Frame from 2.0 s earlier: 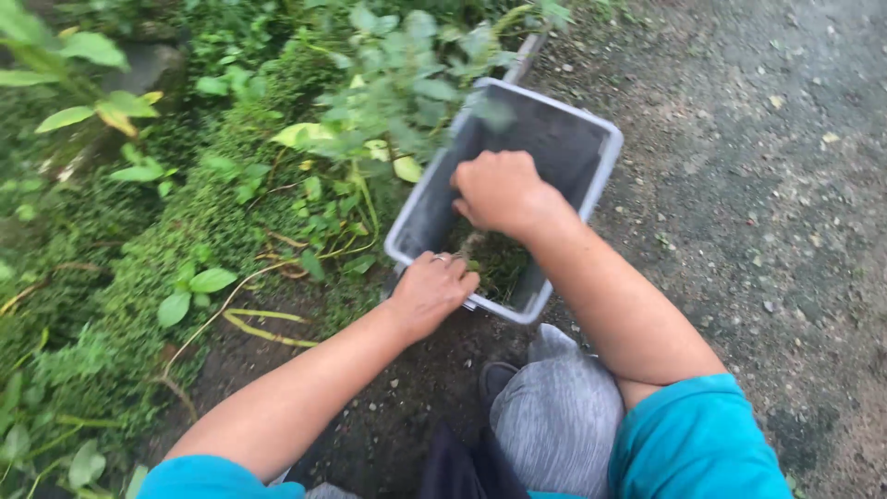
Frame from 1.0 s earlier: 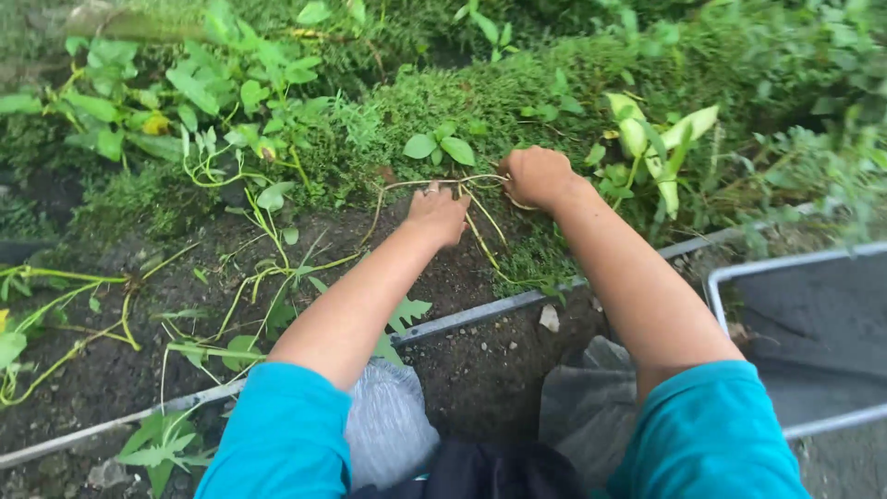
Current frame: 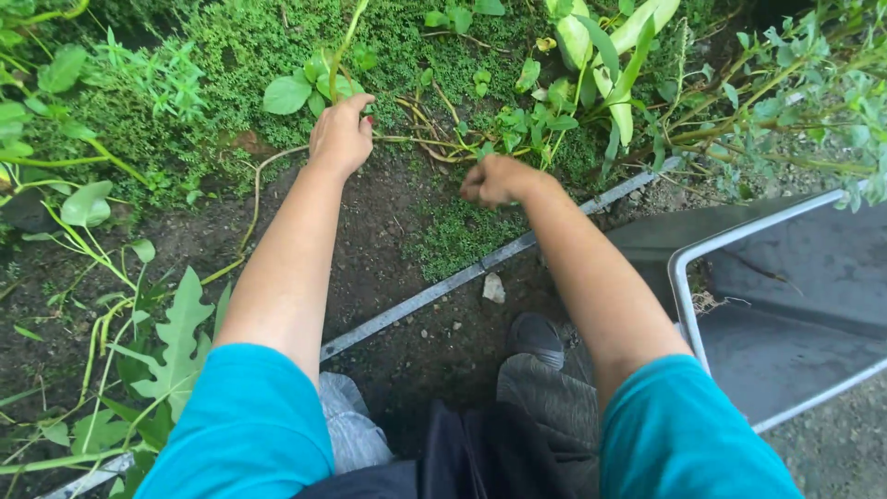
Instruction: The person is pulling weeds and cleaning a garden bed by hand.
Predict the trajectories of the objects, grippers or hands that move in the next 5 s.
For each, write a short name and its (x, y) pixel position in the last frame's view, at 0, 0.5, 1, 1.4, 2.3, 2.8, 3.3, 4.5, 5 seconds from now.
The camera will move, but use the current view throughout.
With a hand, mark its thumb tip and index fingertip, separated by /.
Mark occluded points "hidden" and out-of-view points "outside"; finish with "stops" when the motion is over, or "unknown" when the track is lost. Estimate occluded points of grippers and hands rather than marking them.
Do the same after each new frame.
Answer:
trailing vine with yellow-green stems: (381, 125) (405, 104) (392, 120) (392, 120) (410, 140) (407, 128) (403, 121) (410, 116) (410, 121)
left hand: (364, 125)/(370, 99) (363, 135)/(355, 102) (378, 140)/(370, 111) (418, 177)/(423, 158) (389, 187)/(420, 135) (395, 168)/(405, 120) (399, 162)/(399, 113) (402, 166)/(397, 116) (402, 170)/(399, 119)
right hand: (470, 191)/(465, 184) (489, 105)/(503, 104) (478, 131)/(480, 123) (470, 155)/(462, 152) (496, 208)/(498, 202) (482, 207)/(487, 195) (491, 192)/(495, 175) (483, 177)/(499, 150) (486, 191)/(499, 170)

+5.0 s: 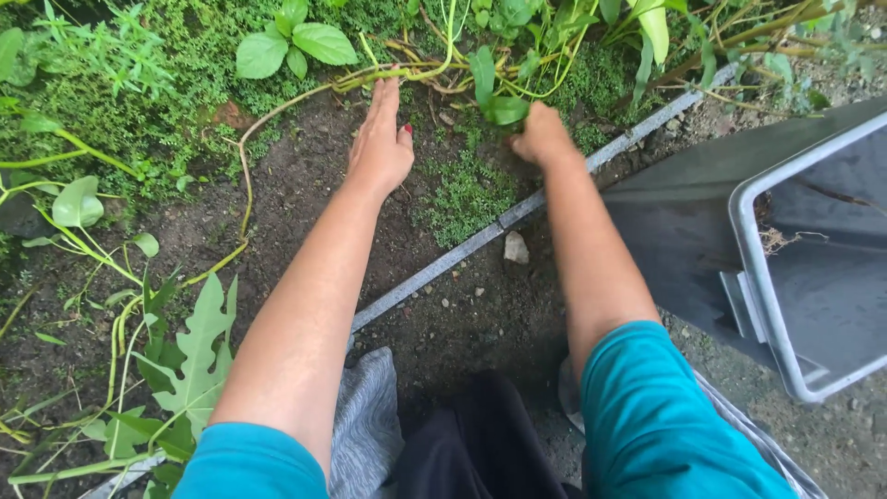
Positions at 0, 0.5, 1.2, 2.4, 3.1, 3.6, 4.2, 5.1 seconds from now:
clump of small-leaved weeds: (471, 187) (489, 150) (465, 132) (489, 143) (497, 150) (456, 195) (476, 195) (470, 159)
right hand: (504, 144)/(518, 118) (502, 134)/(509, 125) (467, 119)/(473, 109) (495, 139)/(500, 132) (501, 156)/(500, 144) (460, 192)/(454, 176) (473, 213)/(498, 180) (478, 168)/(476, 157)

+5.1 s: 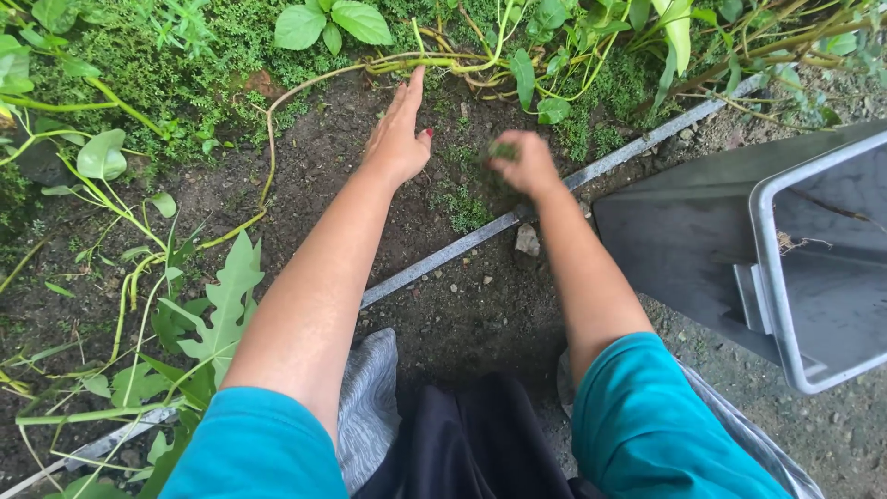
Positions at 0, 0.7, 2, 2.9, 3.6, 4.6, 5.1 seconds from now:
trailing vine with yellow-green stems: (437, 61) (442, 66) (429, 91) stops
clump of small-leaved weeds: (502, 151) (505, 133) (481, 144) (474, 196) (475, 178) (456, 207) (463, 208)
left hand: (423, 137)/(417, 63) (421, 144)/(422, 71) (438, 155)/(447, 140) (431, 198)/(438, 180) (424, 163)/(434, 130) (421, 162)/(432, 135) (435, 162)/(447, 136)
right hand: (494, 165)/(493, 154) (495, 149)/(494, 133) (481, 165)/(492, 133) (479, 213)/(472, 194) (472, 197)/(466, 181) (458, 225)/(453, 200) (469, 219)/(473, 193)

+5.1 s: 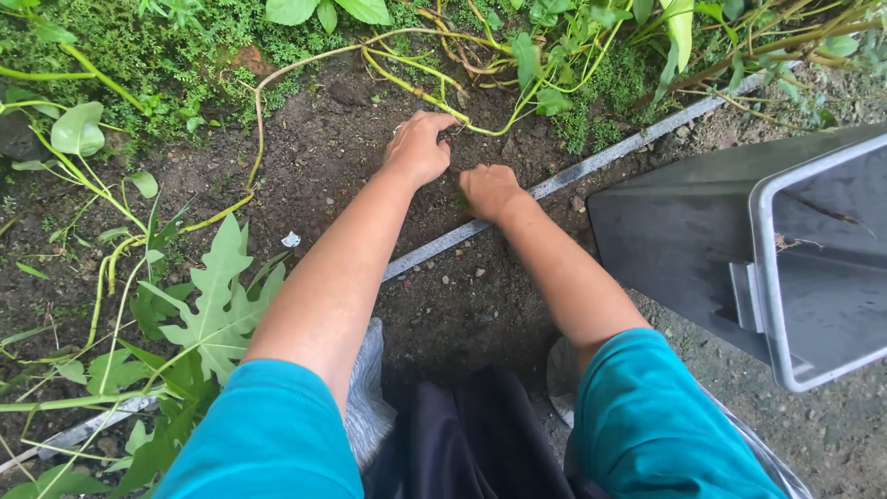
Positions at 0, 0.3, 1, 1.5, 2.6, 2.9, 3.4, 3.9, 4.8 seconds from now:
gray plastic bin: (759, 249) (759, 249) (759, 249) (759, 249) (767, 214) (785, 229) (815, 219) (815, 219) (819, 160)
trailing vine with yellow-green stems: (425, 76) (425, 76) (425, 76) (425, 76) (425, 76) (425, 76) (462, 175) (390, 81) (435, 58)
clump of small-leaved weeds: (467, 194) (494, 175) (473, 176) (812, 106) (766, 263) stops
left hand: (443, 144)/(456, 119) (444, 143)/(459, 115) (453, 139)/(463, 112) (664, 127)/(656, 125) (671, 237)/(693, 197) (602, 215)/(622, 185) (455, 223)/(481, 176) (379, 83)/(377, 83) (528, 103)/(546, 79)
right hand: (472, 206)/(477, 181) (494, 186)/(500, 164) (481, 192)/(474, 169) (737, 123)/(759, 79) (746, 155)/(732, 132) (696, 142)/(676, 124) (569, 152)/(566, 143) (604, 158)/(608, 156) (586, 182)/(593, 168)

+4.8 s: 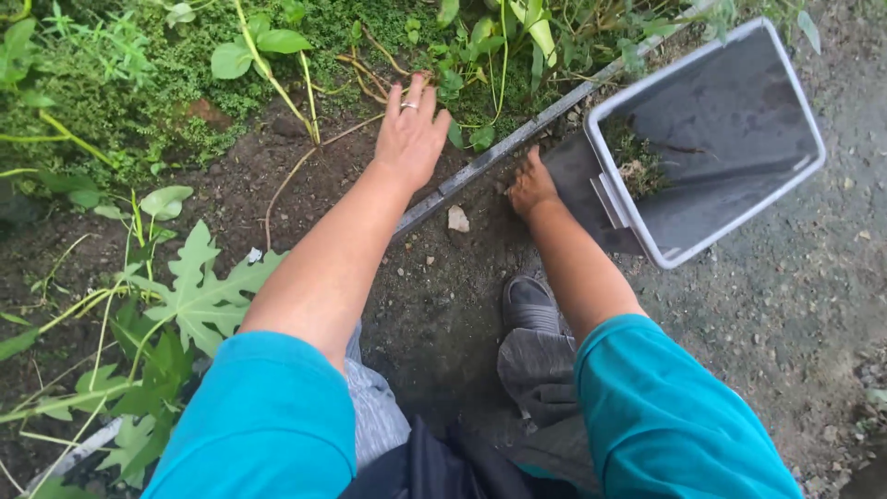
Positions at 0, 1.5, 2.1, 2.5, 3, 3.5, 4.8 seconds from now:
gray plastic bin: (689, 150) (736, 145) (744, 168) stops
trailing vine with yellow-green stems: (360, 111) (368, 140) (393, 118) stops
clump of small-leaved weeds: (502, 114) (502, 114) (502, 114) (502, 114) (492, 127) (479, 134) (472, 144)
left hand: (427, 138)/(441, 116) (376, 124)/(375, 124) (383, 164)/(393, 110) (410, 199)/(412, 166) (466, 207)/(459, 179) stops
right hand: (513, 200)/(519, 187) (573, 226)/(576, 214) (556, 143)/(556, 139) (520, 150)/(538, 144) (499, 138)/(495, 137) (492, 150)/(491, 144) (481, 164)/(481, 154)

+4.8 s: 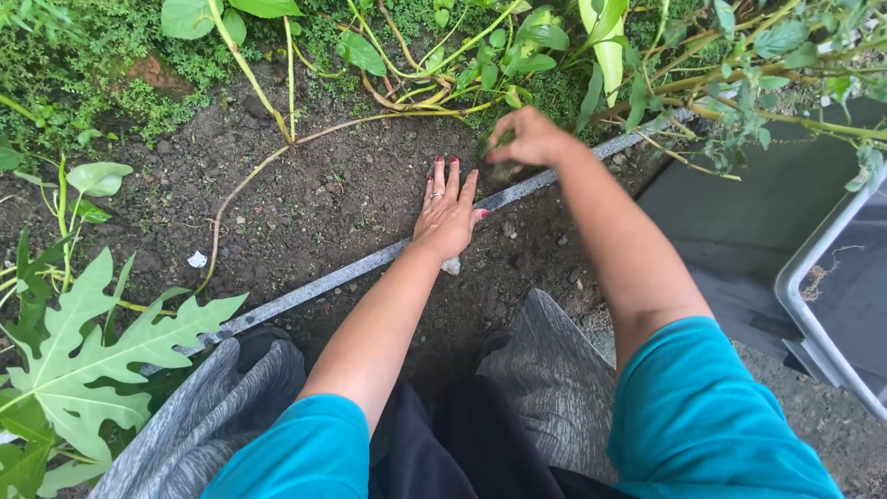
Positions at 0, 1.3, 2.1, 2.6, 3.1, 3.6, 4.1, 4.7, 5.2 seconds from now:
trailing vine with yellow-green stems: (388, 104) (388, 104) (428, 55) (409, 35) (396, 42) (403, 49) (421, 74) (436, 77) (401, 88)
clump of small-leaved weeds: (496, 150) (495, 149) (497, 119) (525, 143) (517, 114) (453, 123) (535, 105) (544, 108) (527, 130)
left hand: (484, 212)/(472, 170) (480, 208)/(467, 168) (452, 80)/(439, 34) (436, 41)/outside (421, 55)/(390, 6) (421, 66)/(398, 17) (443, 91)/(440, 60) (456, 103)/(462, 69) (474, 127)/(489, 94)
right hand: (497, 157)/(498, 143) (497, 165)/(494, 136) (492, 135)/(494, 92) (513, 153)/(524, 131) (513, 136)/(520, 110) (443, 140)/(458, 112) (544, 117)/(545, 94) (527, 106)/(542, 84) (525, 148)/(538, 121)

